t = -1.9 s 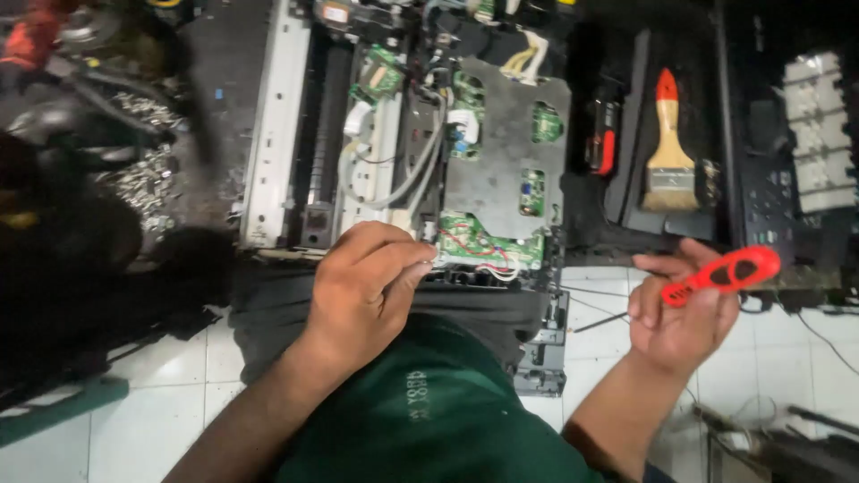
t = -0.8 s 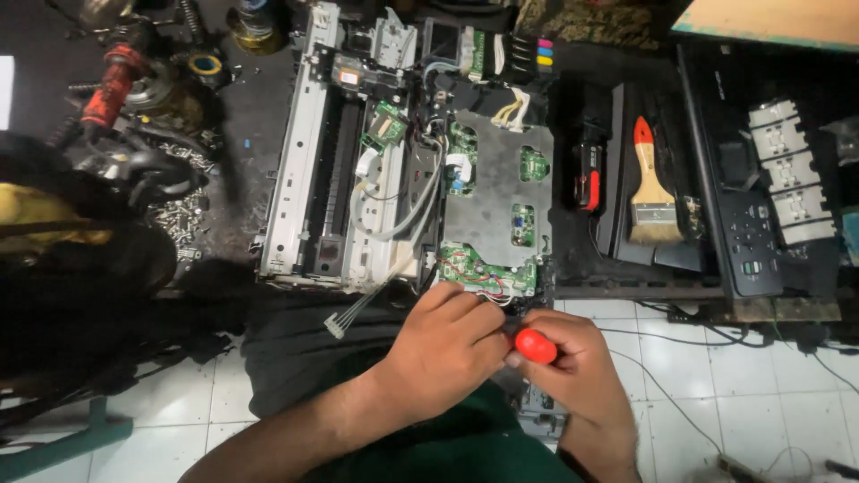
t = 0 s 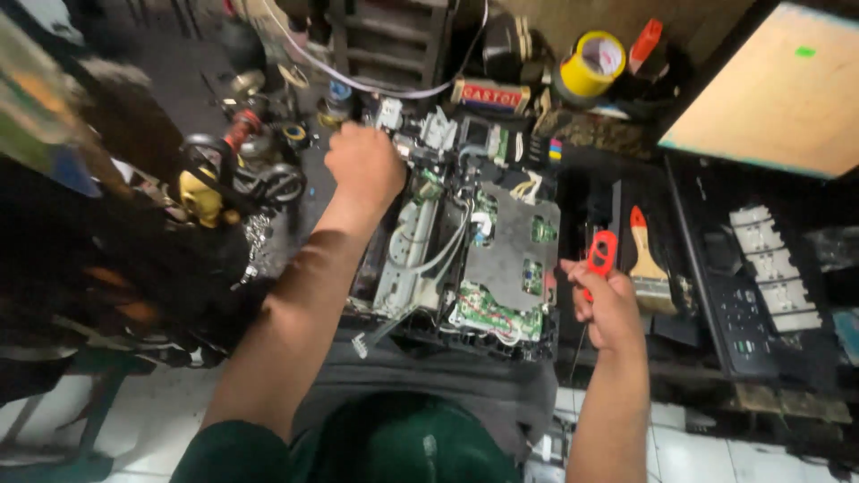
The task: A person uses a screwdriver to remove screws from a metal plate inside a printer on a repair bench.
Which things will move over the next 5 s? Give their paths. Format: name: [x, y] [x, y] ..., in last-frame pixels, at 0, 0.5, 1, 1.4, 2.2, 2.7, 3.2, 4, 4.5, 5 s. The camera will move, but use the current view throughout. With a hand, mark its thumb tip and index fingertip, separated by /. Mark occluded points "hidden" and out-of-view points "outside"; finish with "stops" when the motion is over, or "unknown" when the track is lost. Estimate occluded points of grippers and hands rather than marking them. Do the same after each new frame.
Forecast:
red-handled screwdriver: [599, 263] [602, 264] [580, 346] [552, 359] [649, 358] [632, 307] [618, 353] [592, 363] [598, 362] [605, 356]
opened printer chassis with metal plate: [454, 231] [446, 232] [457, 258] [449, 240] [451, 232] [440, 240] [429, 245] [434, 229] [426, 222] [428, 211]
left hand: [385, 152]/[371, 152] [374, 149]/[359, 153] [407, 143]/[401, 148] [432, 133]/[428, 123] [377, 301]/[368, 265] [358, 381]/[336, 324] [316, 372]/[308, 313] [301, 323]/[302, 270] [290, 302]/[286, 260] [311, 330]/[259, 273]
right hand: [576, 269]/[572, 278] [582, 270]/[575, 280] [556, 352]/[553, 365] [534, 369]/[527, 381] [629, 351]/[619, 364] [609, 305]/[606, 313] [592, 353]/[592, 355] [567, 362]/[560, 366] [567, 367]/[565, 369] [573, 349]/[570, 333]

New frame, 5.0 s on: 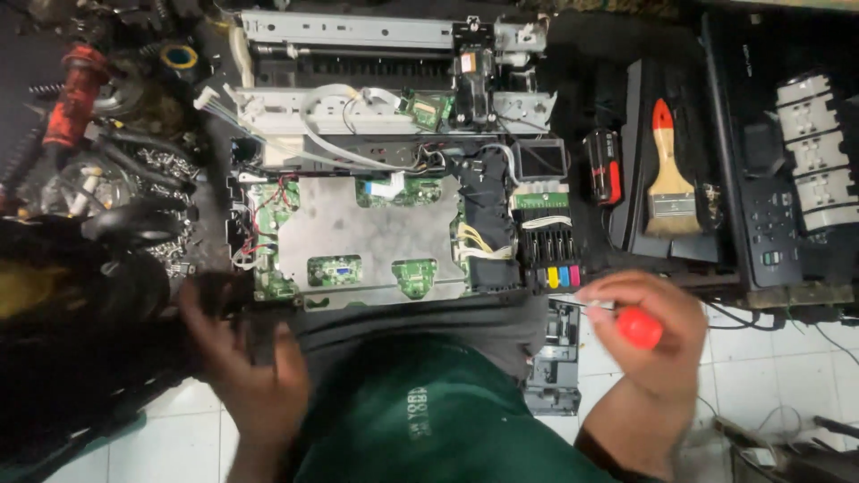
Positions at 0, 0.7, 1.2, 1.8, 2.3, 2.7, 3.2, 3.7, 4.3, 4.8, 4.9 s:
red-handled screwdriver: [635, 325] [542, 421] [758, 379] [844, 311] [837, 315] [828, 314] [835, 364] [824, 263] [847, 174] [736, 116] [723, 110]
small silver screw: hidden hidden [495, 306] [479, 278] [477, 273] [477, 272] [474, 268] [487, 267] [546, 271] [515, 241] [507, 236]
left hand: [279, 331]/[187, 284] [506, 377]/[508, 373] [495, 312]/[493, 314] [477, 275]/[473, 277] [476, 273]/[472, 277] [474, 271]/[470, 277] [478, 271]/[471, 270] [487, 273]/[482, 262] [461, 210]/[456, 183] [458, 211]/[457, 173] [460, 214]/[459, 170]
right hand: [593, 312]/[592, 301] [501, 377]/[503, 376] [730, 415]/[691, 350] outside outside/[843, 301] outside/[852, 313] outside outside outside [770, 126]/[813, 81] [748, 110]/[805, 60]

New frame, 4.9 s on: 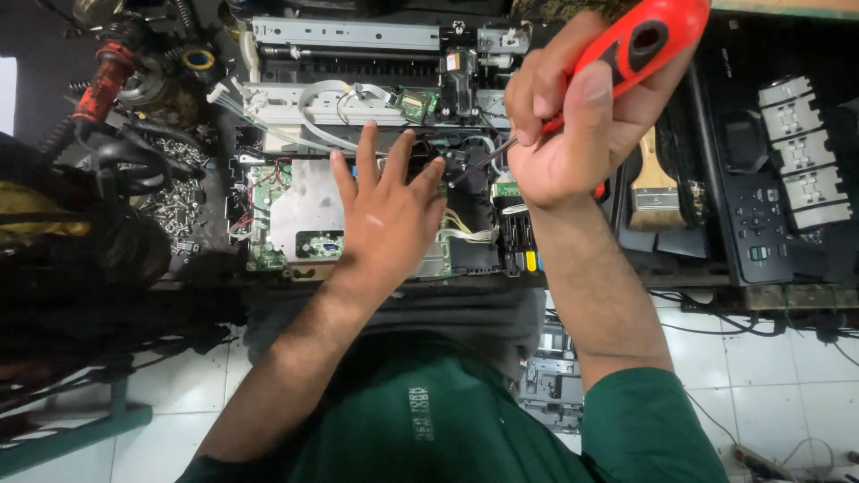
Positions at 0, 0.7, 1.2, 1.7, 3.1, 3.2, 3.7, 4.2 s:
red-handled screwdriver: [620, 62] [628, 67] [609, 66] [586, 56] [517, 54] [512, 54] [705, 83] [714, 90]
small silver screw: [451, 185] [450, 168] [439, 158] [432, 162] hidden hidden hidden hidden
left hand: [442, 202]/[441, 161] [459, 274]/[440, 174] [451, 281]/[436, 169] [449, 289]/[426, 158] [450, 292]/[424, 162] [450, 293]/[426, 161] [428, 192]/[434, 189] [435, 192]/[439, 185]
right hand: [645, 64]/[669, 9] [633, 78]/[676, 20] [620, 82]/[654, 24] [598, 79]/[619, 8] unknown

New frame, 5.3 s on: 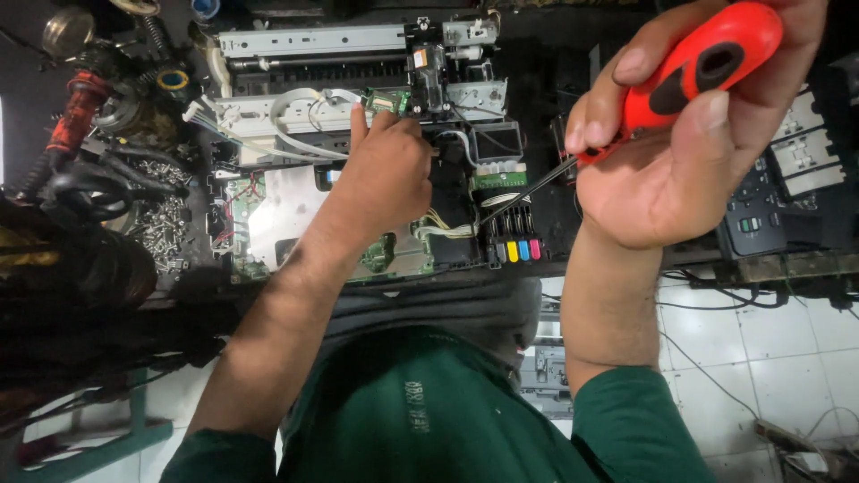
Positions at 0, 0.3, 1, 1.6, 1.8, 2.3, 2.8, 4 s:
red-handled screwdriver: [674, 89] [681, 93] [713, 105] [779, 195] [775, 191] [767, 184] [755, 178] [699, 266]
left hand: [399, 177]/[413, 187] [396, 177]/[414, 186] [420, 159]/[444, 147] [393, 148]/[405, 150] [397, 149]/[404, 143] [394, 142]/[406, 144] [400, 153]/[411, 145] [419, 276]/[408, 264]
right hand: [759, 128]/[714, 77] [773, 137]/[725, 84] [807, 159]/[743, 101] [855, 228]/[771, 172] [853, 220]/[775, 169] [833, 209]/[773, 161] [820, 195]/[754, 151] [818, 337]/[750, 302]

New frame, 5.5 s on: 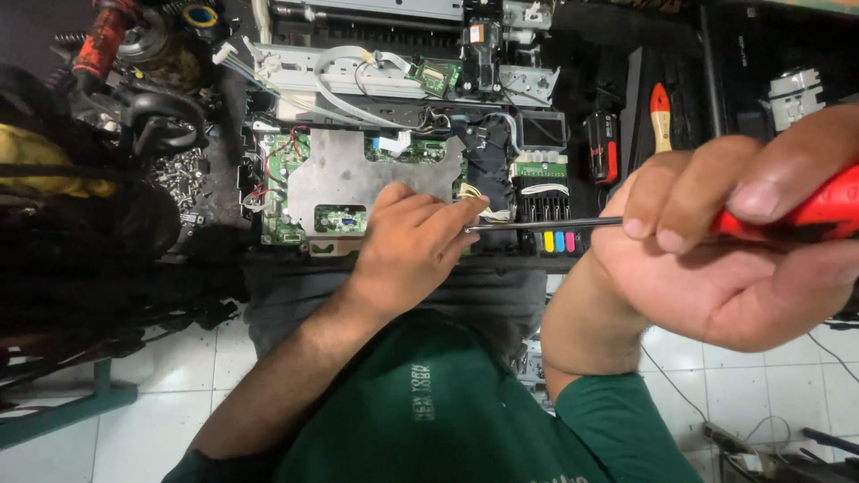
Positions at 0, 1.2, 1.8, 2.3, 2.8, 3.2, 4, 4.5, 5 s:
red-handled screwdriver: [772, 219] [701, 177] [664, 174] [616, 164] [615, 169] [589, 223] [672, 171] [652, 219] [650, 276]
left hand: [473, 231]/[479, 204] [441, 242]/[478, 285] [440, 241]/[477, 289] [442, 242]/[478, 290] [441, 244]/[474, 291] stops
right hand: [852, 255]/[750, 213] [738, 207]/[741, 130] [696, 204]/[717, 112] [644, 189]/[709, 91] [628, 169]/[663, 104] [619, 262]/[622, 171] [690, 198]/[707, 131] [667, 250]/[632, 200] [700, 324]/[671, 263]

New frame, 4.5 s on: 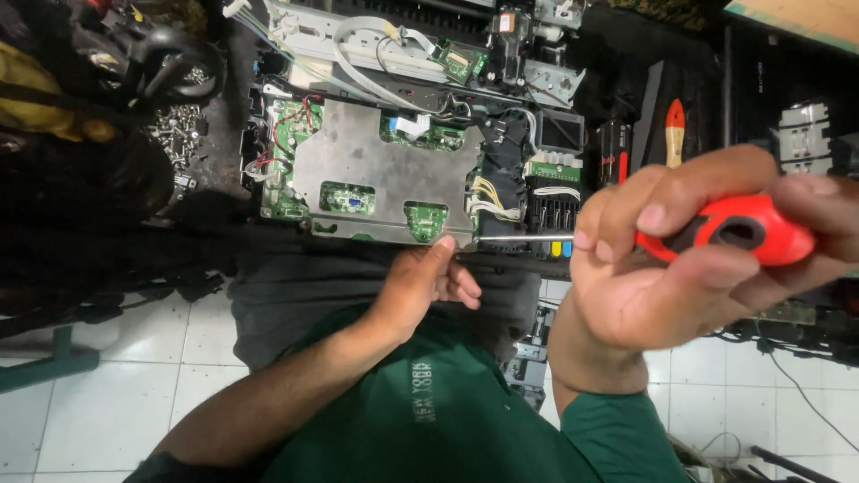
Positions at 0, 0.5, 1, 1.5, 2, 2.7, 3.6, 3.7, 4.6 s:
red-handled screwdriver: [711, 231] [708, 291] [779, 319] [817, 341] [849, 276] [586, 160] [527, 141] [525, 142] [514, 145]
left hand: [450, 239]/[474, 288] [449, 239]/[472, 285] [472, 289]/[459, 292] [456, 256]/[469, 262] [472, 241]/[480, 234] [532, 160]/[519, 150] [464, 147]/[467, 140] [463, 144]/[467, 141] [470, 178]/[472, 133]
right hand: [732, 265]/[685, 209] [751, 346]/[748, 279] [831, 376]/[728, 323] outside/[811, 360] outside [535, 156]/[523, 144] [497, 145]/[485, 142] [495, 149]/[483, 146] [489, 150]/[483, 146]

